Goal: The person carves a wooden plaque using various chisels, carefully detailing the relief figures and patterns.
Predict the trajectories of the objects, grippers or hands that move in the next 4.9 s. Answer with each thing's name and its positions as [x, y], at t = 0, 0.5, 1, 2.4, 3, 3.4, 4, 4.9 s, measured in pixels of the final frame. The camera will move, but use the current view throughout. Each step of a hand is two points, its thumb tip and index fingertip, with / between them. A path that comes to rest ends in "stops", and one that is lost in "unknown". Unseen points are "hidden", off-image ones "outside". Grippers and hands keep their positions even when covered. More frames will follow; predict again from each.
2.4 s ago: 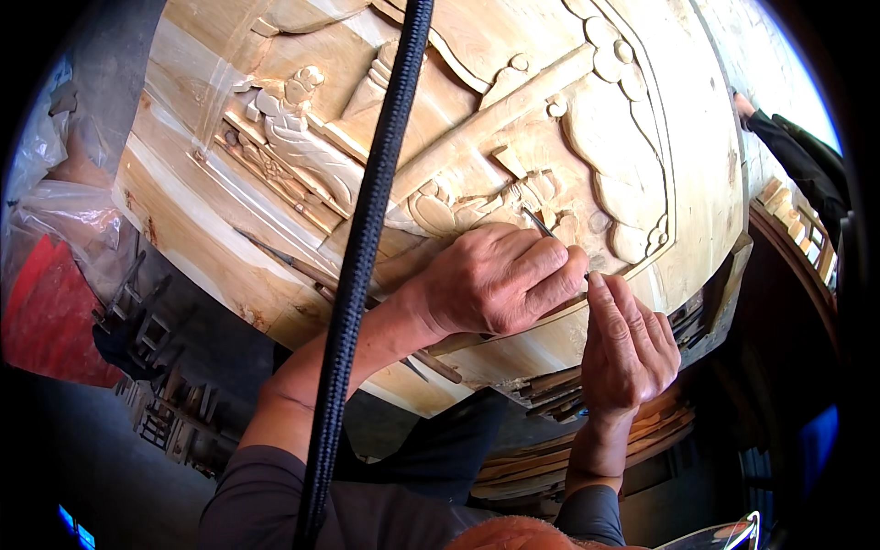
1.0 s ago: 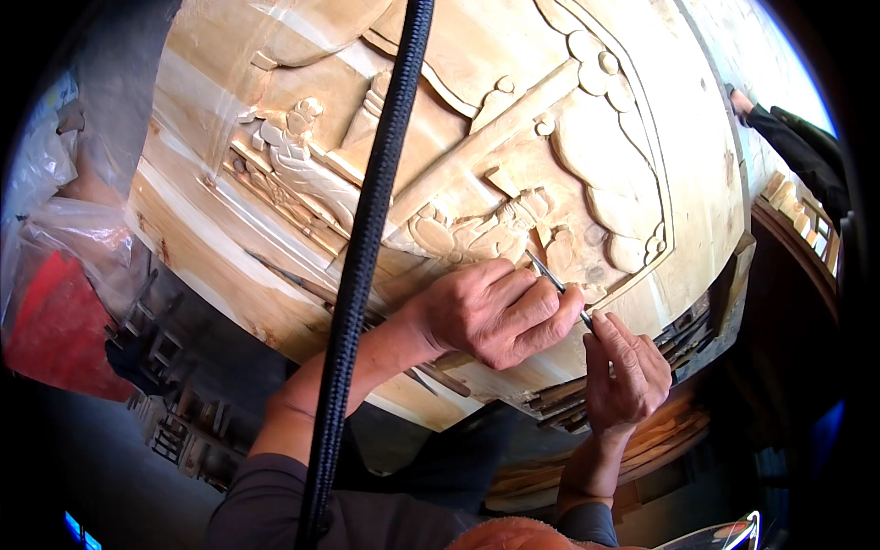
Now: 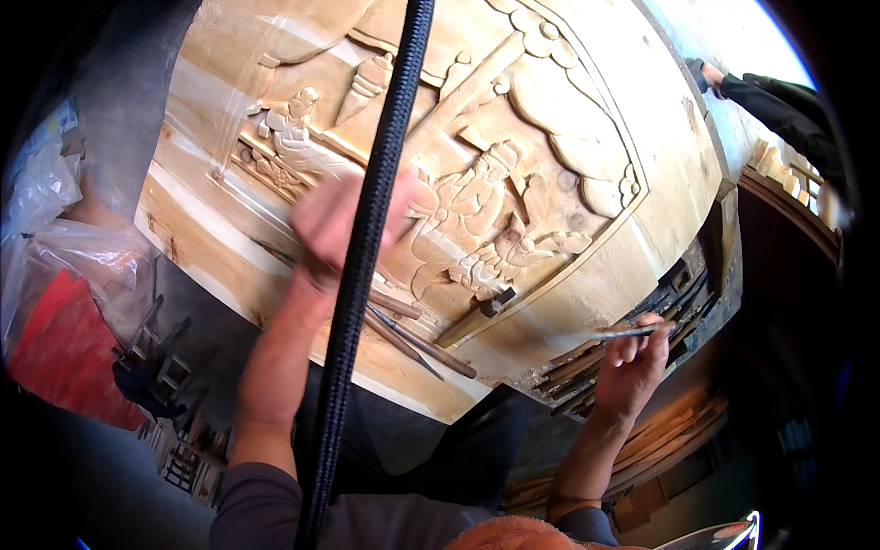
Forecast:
slim dark-handled carving chisel: [622, 331] [621, 312] [698, 338] [638, 256] [572, 211] [573, 206] [568, 199] [568, 199]
left hand: [417, 199]/[413, 175] [375, 129]/[375, 112] [345, 124]/[353, 113] [610, 271]/[635, 248] [603, 226]/[609, 208] [605, 231]/[605, 211] [603, 229]/[599, 212] [600, 228]/[598, 214]
right hand: [666, 330]/[645, 320] [646, 302]/[631, 296] [719, 354]/[713, 339] [661, 266]/[644, 251] [617, 232]/[630, 209] [616, 233]/[625, 212] stops

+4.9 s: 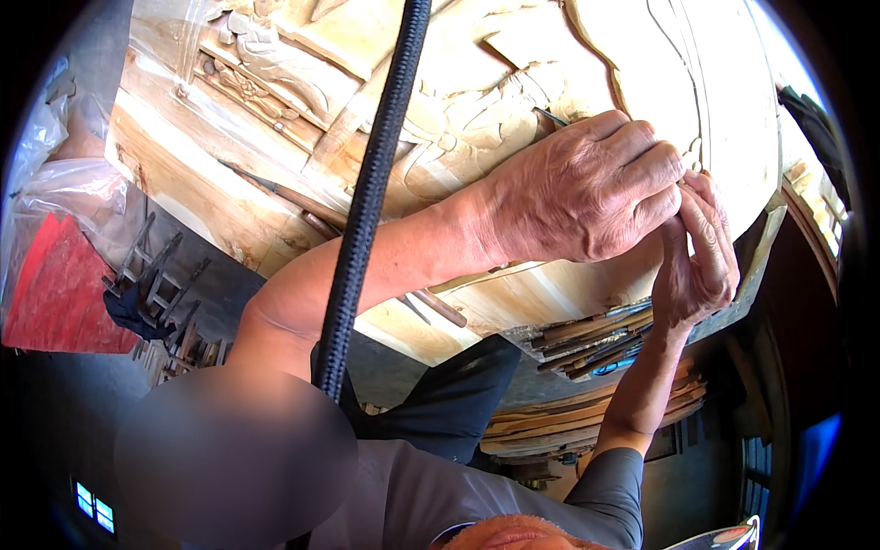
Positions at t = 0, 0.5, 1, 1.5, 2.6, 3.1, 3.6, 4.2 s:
right hand: [656, 204]/[671, 184] [657, 209]/[671, 192] [650, 207]/[663, 189] [648, 207]/[660, 189] [647, 212]/[661, 194] [647, 209]/[661, 192] [645, 208]/[659, 191] [642, 215]/[656, 199]

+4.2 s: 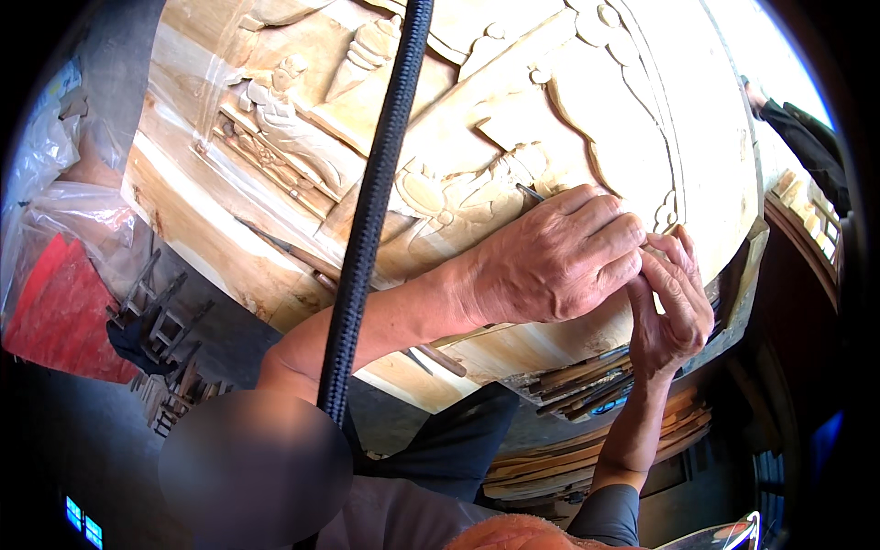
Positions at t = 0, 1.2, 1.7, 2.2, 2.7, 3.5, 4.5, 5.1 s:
slim dark-handled carving chisel: [588, 224] [584, 232] [584, 234] [582, 235] [581, 237] [577, 253] [591, 225] [589, 217]
left hand: [614, 261]/[617, 247] [615, 272]/[613, 257] [614, 276]/[609, 266] [609, 280]/[604, 270] [605, 282]/[600, 273] [600, 287]/[603, 275] [619, 257]/[619, 251] [621, 253]/[621, 246]
right hand: [623, 266]/[634, 250] [618, 276]/[634, 259] [614, 281]/[631, 266] [610, 284]/[629, 268] [608, 296]/[620, 276] [610, 296]/[619, 277] [634, 261]/[643, 247] [638, 255]/[647, 241]

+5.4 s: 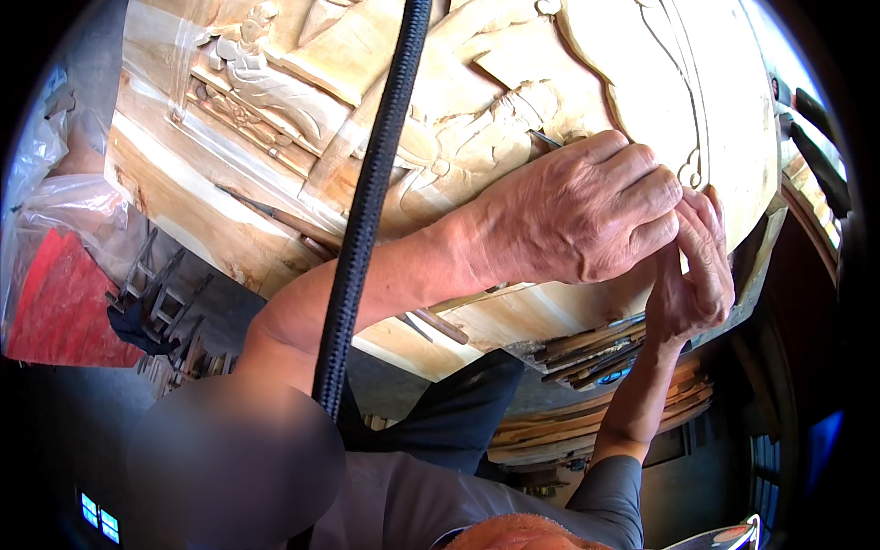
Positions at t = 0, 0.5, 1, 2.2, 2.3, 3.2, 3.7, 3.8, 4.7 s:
slim dark-handled carving chisel: [608, 173] [605, 175] [606, 177] [689, 325] [723, 321] [407, 119] [425, 104] stops
left hand: [636, 216]/[643, 206] [635, 217]/[642, 205] [632, 216]/[639, 206] [569, 271]/[570, 208] [534, 261]/[522, 177] [182, 114]/[322, 37] [240, 67]/[360, 51] [242, 60]/[361, 50] [256, 48]/[371, 39]
right hand: [657, 219]/[667, 203] [655, 219]/[668, 203] [655, 219]/[667, 202] [699, 333]/[697, 299] [729, 332]/[728, 296] [293, 145]/[302, 129] [312, 123]/[325, 114] [315, 120]/[328, 112] [319, 112]/[332, 103]

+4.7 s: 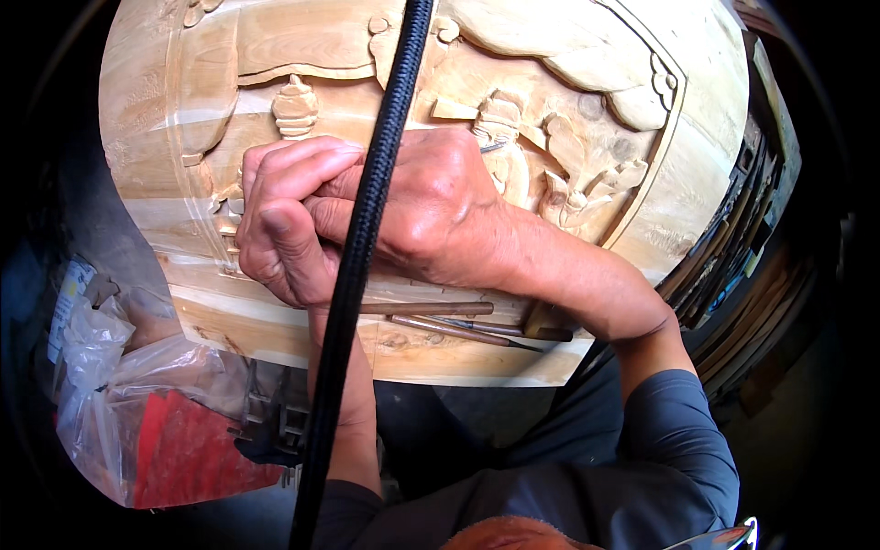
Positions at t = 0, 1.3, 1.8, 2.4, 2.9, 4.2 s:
left hand: [264, 217]/[343, 147] [286, 251]/[346, 151] [288, 256]/[347, 152] [258, 318]/[343, 167] [271, 302]/[335, 171] [281, 314]/[324, 186]
right hand: [342, 223]/[347, 213] [340, 234]/[362, 221] [347, 230]/[365, 220] [342, 236]/[356, 228] [346, 241]/[356, 233] [334, 253]/[350, 239]

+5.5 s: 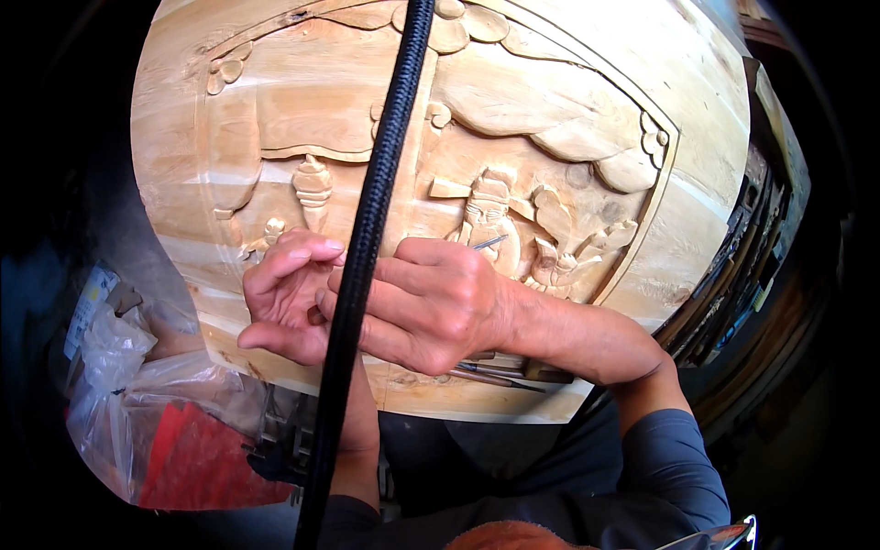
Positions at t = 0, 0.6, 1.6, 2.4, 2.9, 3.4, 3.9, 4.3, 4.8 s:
slim dark-handled carving chisel: [419, 271] [698, 169] [715, 187] [702, 178] [713, 269] [685, 234] [667, 253] stops
left hand: [236, 355]/[291, 250] [262, 298]/[315, 218] [376, 221]/[376, 212] [302, 151]/[296, 132] [302, 140]/[288, 125] [292, 136]/[280, 122] [289, 135]/[278, 122] [282, 133]/[271, 121] [273, 134]/[262, 119]
right hand: [371, 312]/[357, 290] [687, 165]/[697, 146] [663, 170]/[671, 139] [656, 168]/[660, 143] [710, 261]/[719, 259] [680, 222]/[687, 231] [672, 308]/[673, 314] [664, 307]/[668, 316] [661, 306]/[668, 312]

